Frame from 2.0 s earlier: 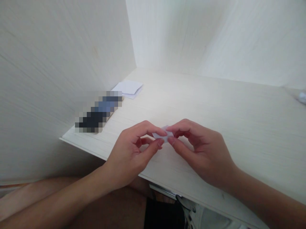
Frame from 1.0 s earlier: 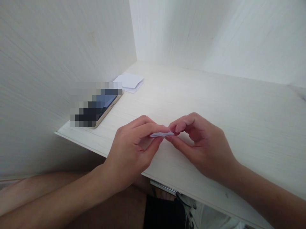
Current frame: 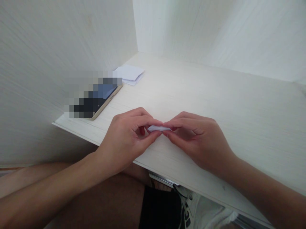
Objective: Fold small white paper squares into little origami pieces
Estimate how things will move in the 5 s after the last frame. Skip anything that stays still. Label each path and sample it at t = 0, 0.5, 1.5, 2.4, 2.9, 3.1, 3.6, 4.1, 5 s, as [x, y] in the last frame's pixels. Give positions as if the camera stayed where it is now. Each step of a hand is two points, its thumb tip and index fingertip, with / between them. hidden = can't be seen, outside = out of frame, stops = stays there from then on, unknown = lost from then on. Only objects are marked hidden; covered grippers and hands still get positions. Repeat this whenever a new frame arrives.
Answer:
small white origami paper boat: [160, 128] [158, 128] [158, 128] [159, 134] [163, 120] [161, 120] [172, 119] [168, 120] [177, 126]
left hand: [160, 130]/[166, 127] [159, 130]/[161, 130] [156, 130]/[159, 135] [160, 129]/[157, 136] [163, 126]/[156, 136] [164, 127]/[156, 137] [177, 129]/[174, 121] [176, 132]/[175, 119] [173, 129]/[173, 119]
right hand: [167, 130]/[159, 132] [163, 127]/[160, 131] [164, 127]/[158, 135] [162, 129]/[166, 137] [166, 118]/[173, 130] [164, 120]/[166, 126] [170, 120]/[175, 121] [169, 124]/[167, 121] [174, 121]/[176, 118]

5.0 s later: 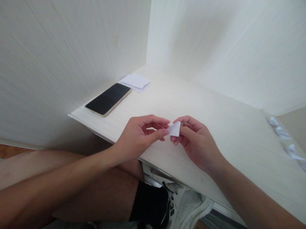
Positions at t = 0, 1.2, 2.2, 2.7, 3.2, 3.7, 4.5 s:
small white origami paper boat: [175, 130] [169, 124] [170, 121] [170, 124] [169, 127] [166, 133] [165, 136]
left hand: [172, 131]/[172, 124] [167, 124]/[168, 119] [168, 119]/[169, 116] [169, 120]/[169, 118] [168, 125]/[168, 119] [168, 133]/[167, 127] [166, 139]/[167, 133]
right hand: [173, 126]/[174, 124] [175, 124]/[174, 122] [176, 120]/[175, 120] [175, 120]/[176, 119] [174, 126]/[174, 122] [168, 132]/[167, 128] [167, 136]/[165, 133]

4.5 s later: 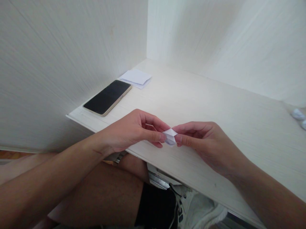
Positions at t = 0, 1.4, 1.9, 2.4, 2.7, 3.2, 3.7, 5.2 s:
small white origami paper boat: [170, 136] [174, 126] [178, 122] [181, 128] [175, 120] [178, 121] [178, 122] [172, 126]
left hand: [171, 139]/[172, 133] [175, 124]/[174, 123] [180, 123]/[179, 115] [184, 136]/[186, 125] [182, 125]/[177, 120] [180, 125]/[174, 118] [181, 123]/[173, 118] [180, 125]/[176, 117]
right hand: [172, 136]/[170, 132] [177, 125]/[175, 124] [183, 121]/[175, 118] [179, 126]/[184, 126] [177, 129]/[181, 123] [179, 126]/[184, 120] [178, 127]/[184, 120] [178, 131]/[171, 129]

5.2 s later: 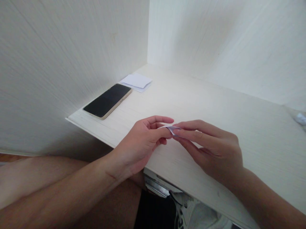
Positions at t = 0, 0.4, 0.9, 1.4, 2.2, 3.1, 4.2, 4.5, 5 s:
small white origami paper boat: [172, 130] [176, 130] [173, 132] [175, 132] [177, 139] [178, 134] [171, 137] [174, 136] [179, 153]
left hand: [180, 129]/[175, 121] [180, 125]/[178, 127] [177, 126]/[176, 130] [181, 128]/[178, 133] [181, 140]/[176, 143] [182, 141]/[181, 133] [166, 137]/[169, 140] [171, 137]/[176, 135] [168, 152]/[171, 159]
right hand: [178, 135]/[170, 133] [180, 135]/[174, 133] [181, 136]/[171, 140] [175, 134]/[176, 138] [176, 139]/[180, 144] [179, 135]/[183, 143] [179, 136]/[178, 144] [182, 137]/[181, 145] [181, 155]/[185, 163]

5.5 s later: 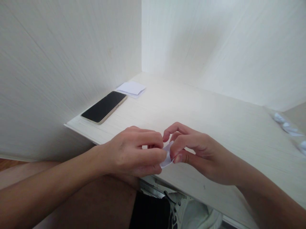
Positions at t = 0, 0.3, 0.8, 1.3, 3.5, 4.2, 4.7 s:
small white origami paper boat: [167, 156] [166, 149] [167, 154] [162, 159] hidden hidden hidden
white paper square: [132, 88] [132, 88] [132, 88] [132, 88] [132, 88] [132, 88] [128, 82]
left hand: [161, 158]/[155, 161] [158, 149]/[156, 157] [162, 157]/[162, 160] [150, 158]/[147, 165] unknown
right hand: [171, 155]/[173, 166] [171, 148]/[171, 160] [172, 150]/[175, 162] [168, 153]/[167, 163] [131, 143]/[135, 138] [131, 84]/[133, 80] [126, 81]/[128, 75]

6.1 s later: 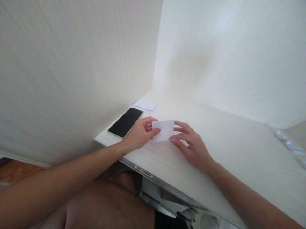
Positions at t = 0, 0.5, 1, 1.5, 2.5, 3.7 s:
white paper square: [163, 130] [167, 131] [167, 136] [167, 138] [164, 138] [172, 133]
left hand: [163, 129]/[160, 124] [166, 136]/[165, 122] [166, 137]/[167, 128] [165, 136]/[166, 130] [165, 133]/[169, 128] [166, 138]/[167, 137]
right hand: [171, 138]/[168, 141] [173, 131]/[173, 136] [171, 136]/[174, 144] [174, 134]/[177, 128] [170, 136]/[171, 134] [174, 136]/[173, 126]

